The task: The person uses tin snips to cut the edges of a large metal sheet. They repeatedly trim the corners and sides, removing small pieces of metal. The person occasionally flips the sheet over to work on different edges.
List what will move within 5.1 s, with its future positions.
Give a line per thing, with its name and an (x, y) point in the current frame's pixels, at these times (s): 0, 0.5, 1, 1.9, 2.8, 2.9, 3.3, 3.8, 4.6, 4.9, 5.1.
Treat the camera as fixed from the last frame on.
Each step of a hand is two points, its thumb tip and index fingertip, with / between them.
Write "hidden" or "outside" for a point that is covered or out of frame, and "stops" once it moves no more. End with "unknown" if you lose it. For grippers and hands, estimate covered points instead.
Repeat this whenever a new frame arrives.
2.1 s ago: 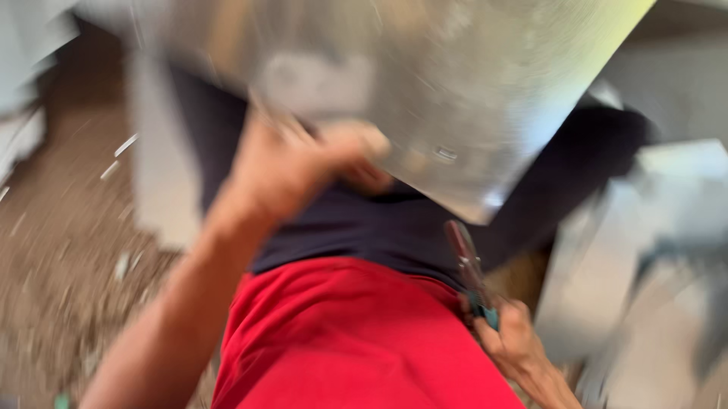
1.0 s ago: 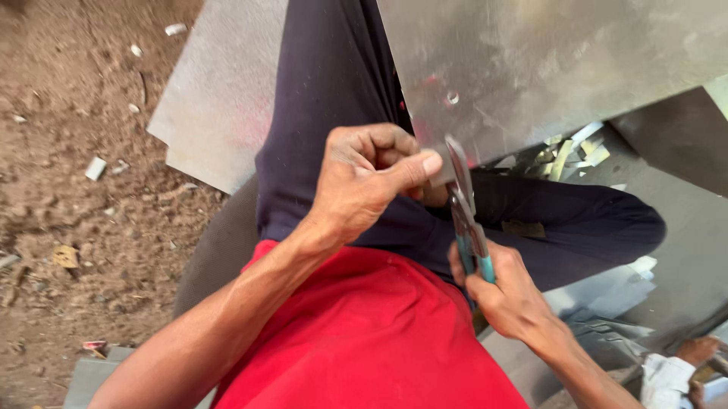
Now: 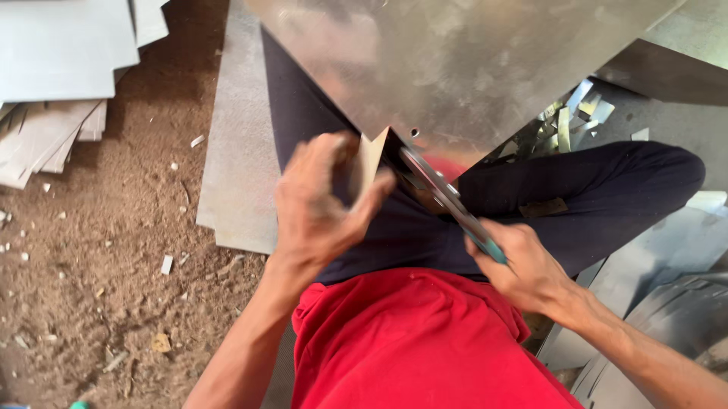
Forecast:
tin snips with teal handles: (455, 207) (463, 207) (434, 156) (578, 222) (612, 206) (606, 200) (514, 195) (516, 144) (490, 143) (462, 154) (504, 120)
large metal sheet: (455, 62) (387, 49) (360, 70) (529, 53) (578, 86) (560, 82) (455, 59) (414, 44) (410, 47) (393, 57) (405, 54)
left hand: (377, 180)/(346, 156) (371, 167)/(365, 197) (308, 162)/(310, 133) (608, 153)/(603, 150) (639, 161)/(629, 158) (630, 160)/(621, 160) (459, 115)/(440, 124) (430, 121)/(421, 98) (427, 98)/(425, 90) (429, 102)/(423, 93) (420, 101)/(417, 94)
right hand: (485, 257)/(480, 253) (483, 246)/(465, 230) (481, 195)/(446, 175) (545, 285)/(520, 244) (569, 240)/(556, 229) (565, 239)/(553, 232) (546, 235)/(543, 229) (558, 200)/(522, 178) (504, 204)/(476, 178) (471, 216)/(455, 202) (522, 168)/(511, 161)

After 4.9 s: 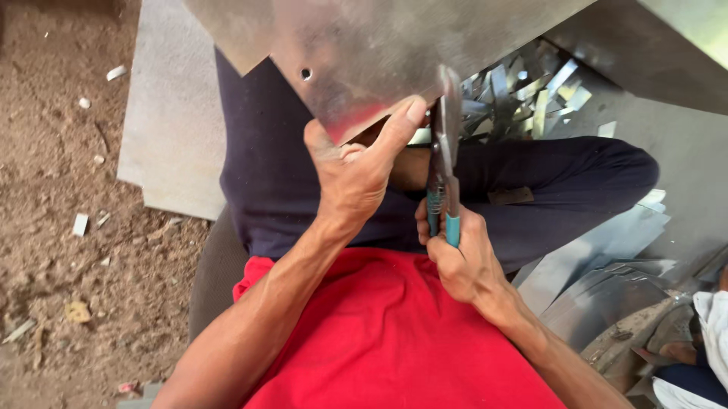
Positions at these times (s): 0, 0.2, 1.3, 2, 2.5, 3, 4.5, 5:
tin snips with teal handles: (444, 170) (496, 138) (446, 170) (423, 184) (459, 268) (461, 275) stops
large metal sheet: (381, 48) (397, 47) (386, 61) (412, 65) outside (546, 0) hidden hidden
left hand: (416, 114)/(411, 99) (406, 111)/(404, 99) (401, 122)/(400, 109) (372, 133)/(363, 126) (406, 133)/(390, 101) (397, 159)/(404, 149) (707, 19)/(704, 2) (682, 91)/(715, 54)
right hand: (441, 240)/(427, 220) (505, 195)/(495, 182) (445, 222)/(439, 216) (446, 240)/(435, 227) (471, 311)/(473, 296) (411, 280)/(406, 259) (684, 55)/(691, 30) (668, 123)/(685, 102)

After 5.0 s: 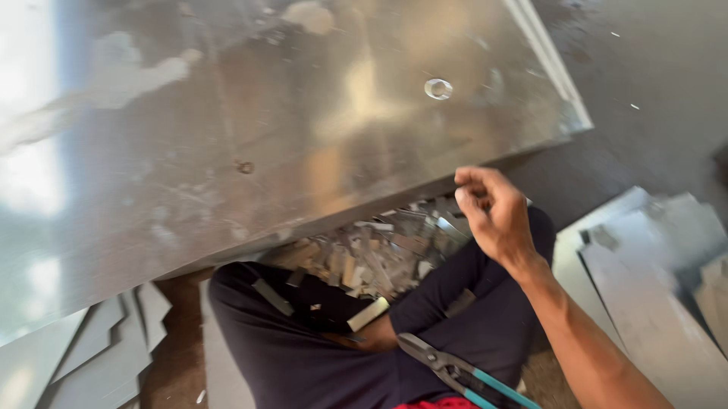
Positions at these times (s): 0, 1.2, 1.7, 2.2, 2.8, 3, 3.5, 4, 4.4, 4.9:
large metal sheet with ring dimple: (262, 114) (279, 115) (285, 136) (218, 103) (274, 130) (260, 93) (242, 63) (283, 130) (335, 176) (376, 183)
small brown notched template: (460, 303) (460, 303) (460, 303) (460, 303) (460, 303) (460, 303) (460, 303) (460, 303) (484, 291) (563, 241)
left hand: (371, 250)/(366, 232) (313, 201)/(346, 156) (320, 278)/(362, 214) (340, 153)/(383, 104) (315, 223)/(354, 169) (308, 152)/(374, 102) (274, 129)/(330, 85) (279, 235)/(331, 195) (437, 274)/(465, 201) (452, 231)/(502, 200)
right hand: (465, 192)/(464, 174) (528, 141)/(537, 137) (583, 173)/(602, 157) outside (624, 102)/(626, 107) (629, 34)/(633, 43) outside/(584, 12) (574, 150)/(573, 160) (497, 297)/(490, 273) (554, 254)/(558, 241)

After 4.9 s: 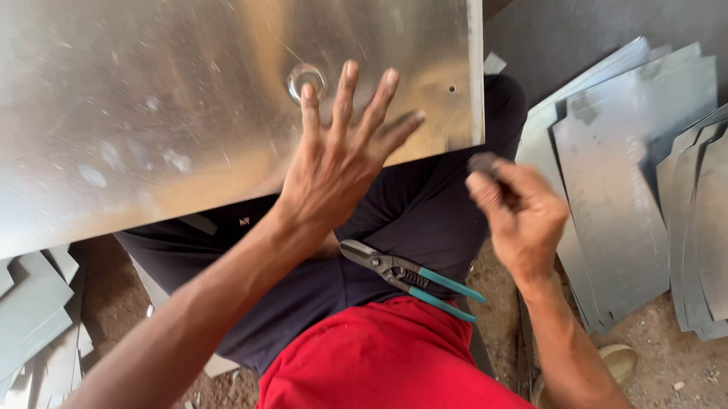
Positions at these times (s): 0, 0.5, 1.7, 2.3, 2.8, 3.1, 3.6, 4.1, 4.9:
tin snips with teal handles: (404, 275) (404, 275) (404, 275) (457, 269) (377, 236) (360, 231) (384, 221) (435, 232) (430, 213)
large metal sheet with ring dimple: (222, 102) (255, 112) (252, 116) (272, 174) (197, 233) (195, 237) (223, 225) (289, 159) (283, 156)
left hand: (363, 158)/(416, 115) (368, 154)/(422, 106) (375, 167)/(421, 123) (299, 237)/(312, 231) (251, 293)/(258, 294) (244, 301)/(256, 293) (228, 289)/(237, 282) (391, 175)/(393, 167) (397, 187)/(396, 179)
right hand: (475, 182)/(481, 165) (404, 169)/(412, 161) (481, 181)/(495, 161) (484, 305)/(477, 284) (415, 282)/(380, 257) (393, 280)/(373, 253) (427, 253)/(419, 254) (435, 289)/(407, 252) (421, 263)/(408, 253)

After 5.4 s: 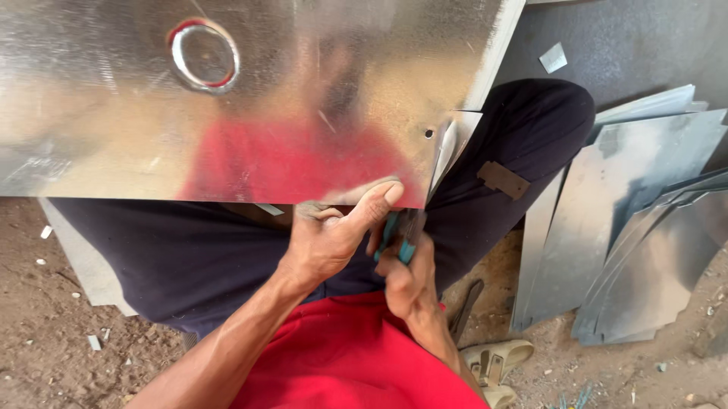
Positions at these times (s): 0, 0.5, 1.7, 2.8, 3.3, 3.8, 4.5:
tin snips with teal handles: (419, 199) (458, 200) (467, 168) (327, 236) (227, 222) (221, 218) (399, 223)
large metal sheet with ring dimple: (245, 100) (192, 73) (276, 29) (169, 95) (153, 92) (150, 90) (170, 84)
left hand: (386, 193)/(389, 180) (350, 115)/(393, 113) (496, 106)/(483, 87) (237, 196)/(218, 173) (213, 188)/(197, 173) (222, 201)/(210, 173) (364, 149)/(365, 136)
right hand: (388, 253)/(382, 244) (450, 264)/(445, 260) (411, 230)/(401, 221) (445, 252)/(412, 211) (382, 214)/(371, 188) (377, 203)/(381, 193) (391, 277)/(370, 250)

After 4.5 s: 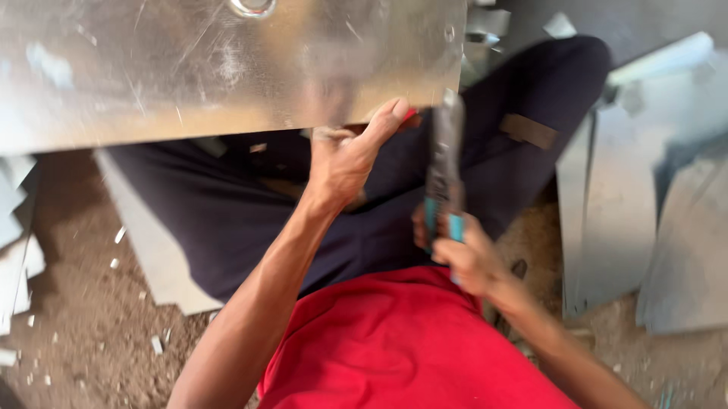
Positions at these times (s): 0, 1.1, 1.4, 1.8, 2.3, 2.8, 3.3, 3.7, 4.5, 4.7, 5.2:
tin snips with teal handles: (445, 182) (427, 166) (432, 145) (435, 151) (451, 121) (481, 132) (447, 173) (337, 195) (326, 141) (336, 168) (372, 141)
large metal sheet with ring dimple: (233, 66) (253, 76) (256, 79) (231, 61) (232, 45) (233, 60) (198, 74) (99, 157) (108, 168) (128, 170) (150, 155)
left hand: (406, 112)/(406, 102) (271, 105)/(307, 103) (284, 107)/(324, 108) (385, 69)/(388, 53) (401, 38)/(414, 38) (421, 89)/(418, 77) outside (161, 174)/(167, 155) (155, 185)/(183, 166) (250, 156)/(262, 140) (316, 115)/(327, 102)
right hand: (439, 247)/(416, 223) (454, 226)/(433, 204) (462, 200)/(450, 190) (406, 222)/(389, 189) (434, 176)/(435, 162) (459, 203)/(453, 193) (440, 234)/(429, 224) (375, 244)/(352, 225) (379, 166)/(381, 159) (352, 233)/(334, 212) (366, 181)/(370, 175)

